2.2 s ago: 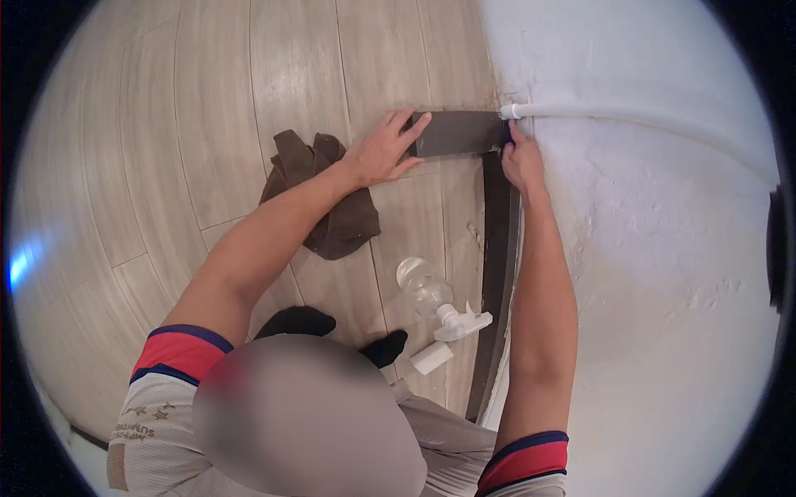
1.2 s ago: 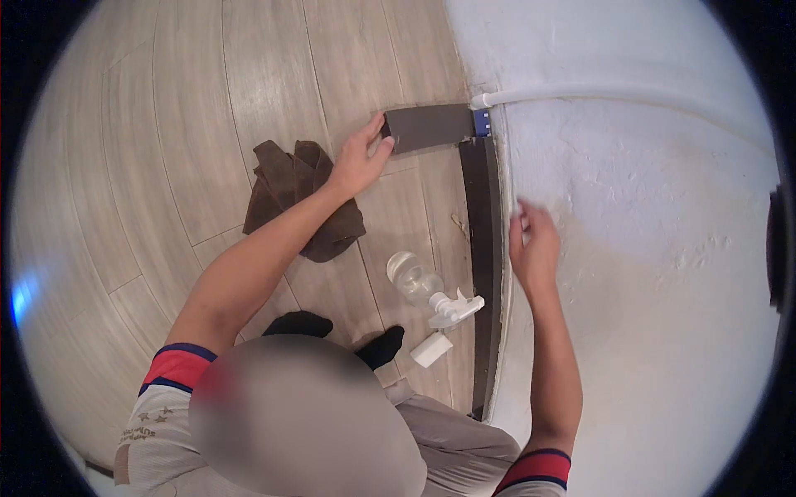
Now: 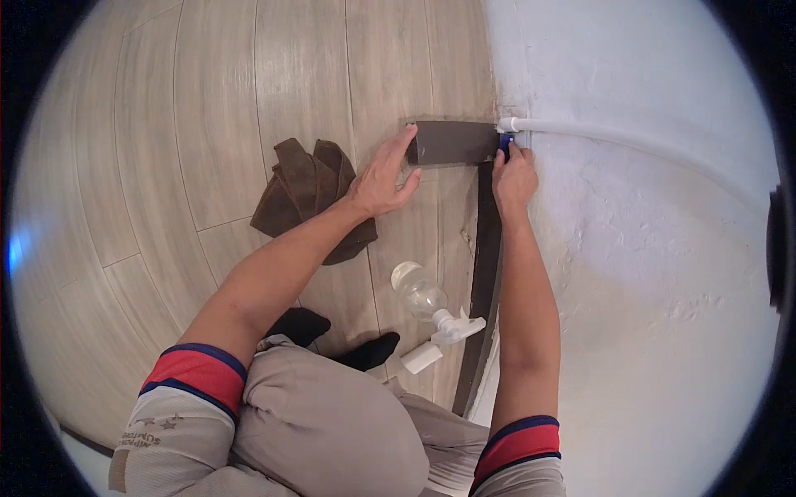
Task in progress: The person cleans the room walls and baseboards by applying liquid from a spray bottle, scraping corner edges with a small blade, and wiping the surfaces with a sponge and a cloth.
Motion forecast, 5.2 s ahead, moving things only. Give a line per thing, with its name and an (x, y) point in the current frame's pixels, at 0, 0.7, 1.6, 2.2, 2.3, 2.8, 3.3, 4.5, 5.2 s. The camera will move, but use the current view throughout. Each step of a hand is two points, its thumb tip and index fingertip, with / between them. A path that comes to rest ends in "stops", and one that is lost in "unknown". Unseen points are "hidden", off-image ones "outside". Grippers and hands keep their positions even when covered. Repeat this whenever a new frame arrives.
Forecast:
white rectangular sponge: (422, 358) (422, 358) (422, 358) (422, 358) (422, 358) (422, 358) (422, 358) (438, 350) (461, 397)
brown cloth: (310, 196) (310, 196) (310, 196) (310, 196) (310, 196) (310, 196) (310, 196) (310, 196) (320, 212)
left hand: (416, 171)/(411, 127) (413, 168)/(410, 126) (413, 168)/(412, 130) (414, 169)/(413, 131) (415, 170)/(414, 131) (412, 178)/(418, 138) (416, 171)/(415, 132) (412, 315)/(449, 291) (357, 231)/(370, 211)
right hand: (502, 151)/(512, 145) (501, 146)/(511, 146) (500, 148)/(511, 146) (498, 144)/(509, 145) (499, 143)/(509, 144) (500, 147)/(509, 143) (474, 172)/(481, 164) (418, 348)/(443, 345) (452, 390)/(459, 387)

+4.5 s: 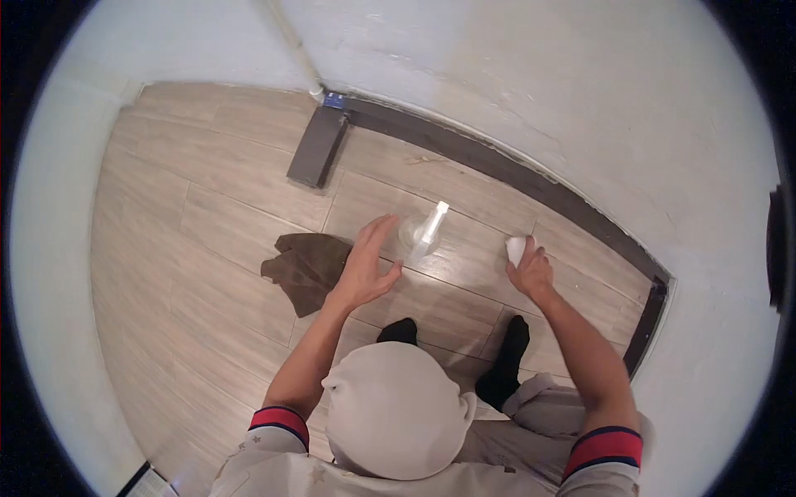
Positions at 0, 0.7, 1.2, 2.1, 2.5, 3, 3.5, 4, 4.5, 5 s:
white rectangular sponge: (516, 250) (571, 264) (626, 239) (645, 267) (619, 256) (620, 242) (557, 281) (562, 300) (599, 255) (746, 377)
clear spray bottle with white trigger: (420, 235) (420, 235) (420, 235) (420, 235) (420, 235) (420, 235) (420, 235) (420, 235) (419, 223) (166, 456)
brown cloth: (307, 270) (316, 272) (305, 271) (305, 271) (305, 271) (322, 276) (294, 273) (326, 319) (388, 262) (152, 447)
left hand: (399, 264)/(394, 219) (327, 258)/(319, 242) (282, 276)/(267, 256) (240, 269)/(221, 241) (282, 274)/(262, 248) (332, 282)/(323, 256) (248, 256)/(256, 259) (387, 303)/(378, 252) (438, 236)/(428, 205) outside/(87, 430)
right hand: (508, 265)/(530, 238) (574, 268)/(586, 255) (612, 233)/(627, 230) (649, 260)/(644, 269) (625, 253)/(622, 253) (629, 242)/(631, 248) (585, 277)/(572, 258) (575, 295)/(571, 267) (594, 260)/(594, 236) unknown

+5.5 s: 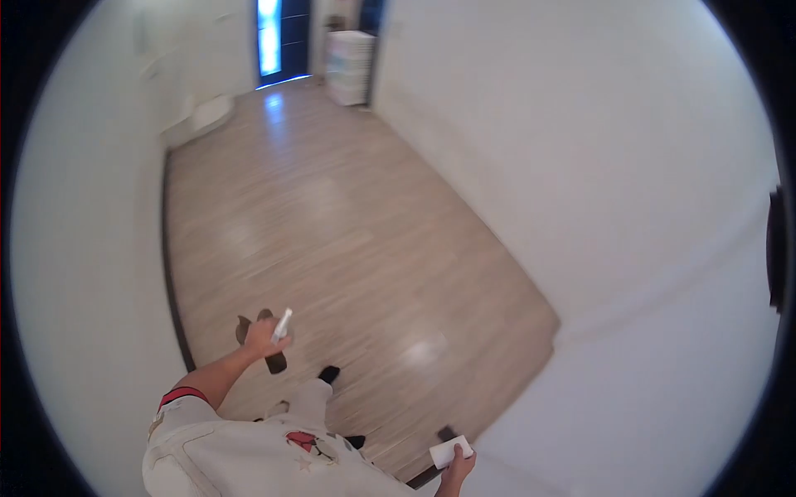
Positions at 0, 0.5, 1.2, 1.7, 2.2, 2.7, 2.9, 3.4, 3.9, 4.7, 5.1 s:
white rectangular sponge: (450, 452) (414, 226) (331, 89) (333, 79) (283, 64) (244, 64) (235, 62) (210, 63) (198, 71) (188, 84) (186, 92)
clear spray bottle with white trigger: (282, 329) (261, 282) (255, 180) (241, 121) (243, 84) (218, 85) (210, 78) (200, 76) (188, 102) (184, 92) (184, 86)
brown cloth: (264, 340) (266, 303) (273, 176) (252, 116) (250, 80) (224, 79) (204, 77) (197, 75) (191, 96) (179, 94) (179, 87)
left hand: (281, 334)/(273, 329) (266, 270)/(260, 272) (254, 166)/(248, 169) (239, 110)/(233, 113) (241, 76)/(236, 77) (217, 77)/(213, 79) (210, 69)/(207, 71) (199, 68)/(196, 72) (186, 96)/(184, 100) (181, 88)/(178, 89) (180, 82)/(177, 85)
right hand: (448, 444)/(456, 444) (419, 222)/(425, 222) (335, 87)/(337, 88) (334, 76)/(333, 79) (283, 60)/(281, 67) (242, 62)/(241, 67) (234, 61)/(234, 65) (208, 63)/(210, 66) (197, 72)/(198, 74) (187, 84)/(189, 86) (184, 92)/(186, 96)

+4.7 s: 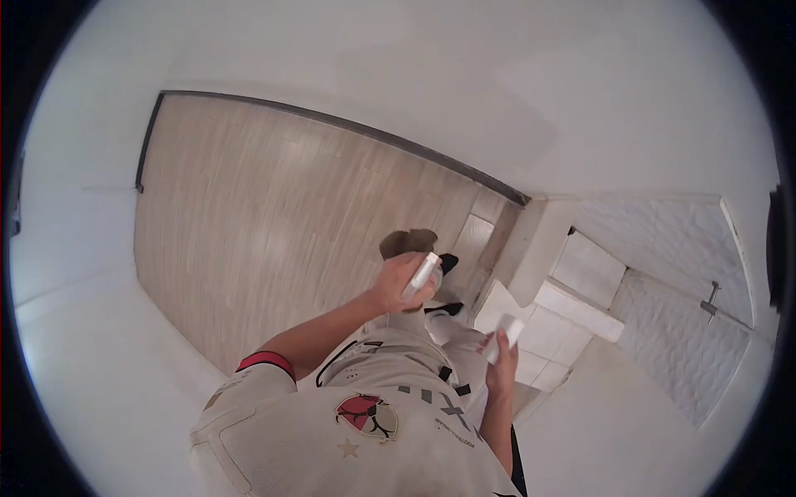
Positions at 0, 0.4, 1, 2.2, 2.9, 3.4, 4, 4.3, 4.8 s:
white rectangular sponge: (504, 337) (413, 283) (458, 206) (475, 221) (515, 204) (503, 187) (459, 168) (422, 150) (398, 131)
clear spray bottle with white trigger: (423, 278) (381, 283) (394, 167) (477, 188) (466, 187) (407, 175) (391, 176) (386, 179) (383, 175)
brown cloth: (407, 246) (358, 255) (380, 181) (447, 187) (441, 185) (403, 172) (390, 164) (383, 166) (375, 161)
left hand: (429, 279)/(436, 263) (395, 287)/(395, 264) (397, 168)/(400, 161) (472, 191)/(474, 187) (461, 189)/(467, 185) (407, 179)/(413, 173) (394, 179)/(397, 173) (387, 182)/(391, 176) (383, 176)/(387, 169)
right hand: (502, 331)/(498, 329) (412, 275)/(405, 271) (453, 199)/(458, 205) (472, 215)/(476, 217) (511, 204)/(520, 207) (495, 190)/(502, 186) (456, 175)/(459, 168) (425, 160)/(422, 152) (405, 141)/(402, 133)

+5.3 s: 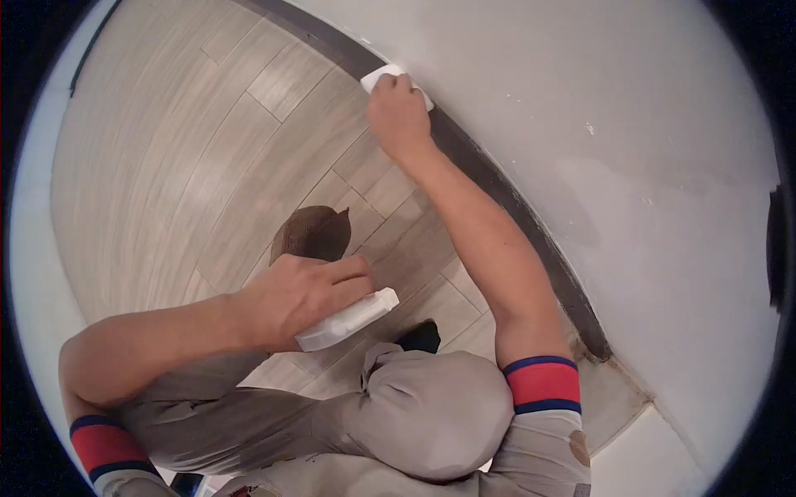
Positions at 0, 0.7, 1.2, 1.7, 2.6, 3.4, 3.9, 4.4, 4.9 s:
white rectangular sponge: (389, 82) (319, 28) (452, 139) (457, 146) (542, 269) (560, 292) (567, 303) (573, 317) (590, 309)
clear spray bottle with white trigger: (345, 322) (351, 340) (358, 321) (344, 307) (355, 292) (353, 285) (349, 279) (360, 286) (353, 284)
brown cloth: (311, 237) (281, 226) (295, 218) (331, 206) (431, 219) (417, 203) (413, 215) (427, 228) (420, 219)
left hand: (334, 328)/(363, 293) (329, 321)/(358, 298) (332, 313)/(370, 286) (322, 300)/(366, 291) (339, 293)/(396, 298) (328, 282)/(389, 292) (336, 283)/(383, 286) (351, 292)/(394, 295) (337, 289)/(394, 292)
right hand: (391, 113)/(396, 106) (305, 43)/(312, 41) (455, 170)/(456, 151) (452, 179)/(456, 150) (540, 283)/(545, 279) (607, 362)/(625, 354) (574, 308)/(574, 310) (571, 319)/(573, 324) (587, 321)/(597, 320)

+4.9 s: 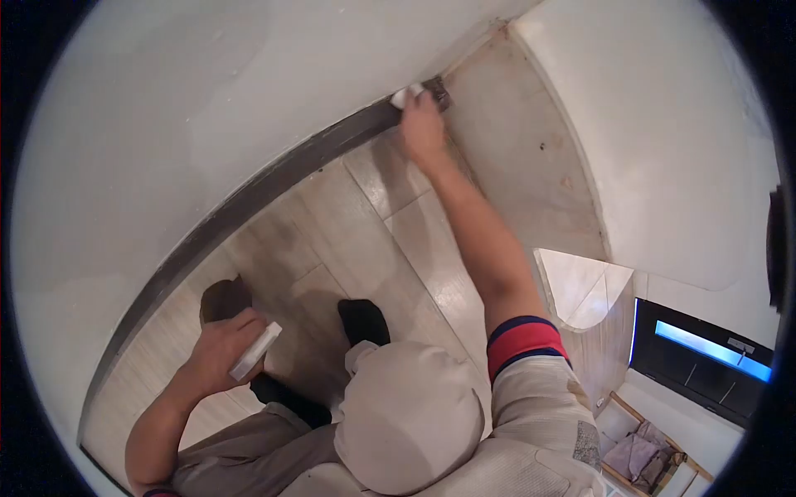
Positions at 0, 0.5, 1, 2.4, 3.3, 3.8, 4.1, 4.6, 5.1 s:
white rectangular sponge: (408, 97) (384, 112) (400, 123) (285, 188) (134, 331) (135, 328) (107, 372) (118, 356) (113, 379)
clear spray bottle with white trigger: (255, 353) (259, 340) (331, 236) (180, 366) (135, 410) (167, 457) (170, 461) (167, 461) (168, 472)
brown cloth: (225, 302) (231, 293) (286, 231) (175, 406) (135, 425) (168, 468) (171, 466) (176, 468) (184, 472)
left hand: (261, 361)/(267, 329) (269, 341)/(269, 311) (338, 243)/(335, 222) (189, 378)/(182, 359) (146, 420)/(134, 409) (176, 464)/(166, 457) (176, 466)/(168, 459) (176, 465)/(169, 460) (175, 472)/(174, 468)
right hand: (419, 102)/(425, 88) (387, 117)/(390, 107) (385, 133)/(390, 122) (311, 192)/(266, 171) (149, 335)/(132, 332) (148, 329)/(128, 329) (111, 372)/(105, 366) (128, 355)/(115, 357) (118, 376)/(114, 376)

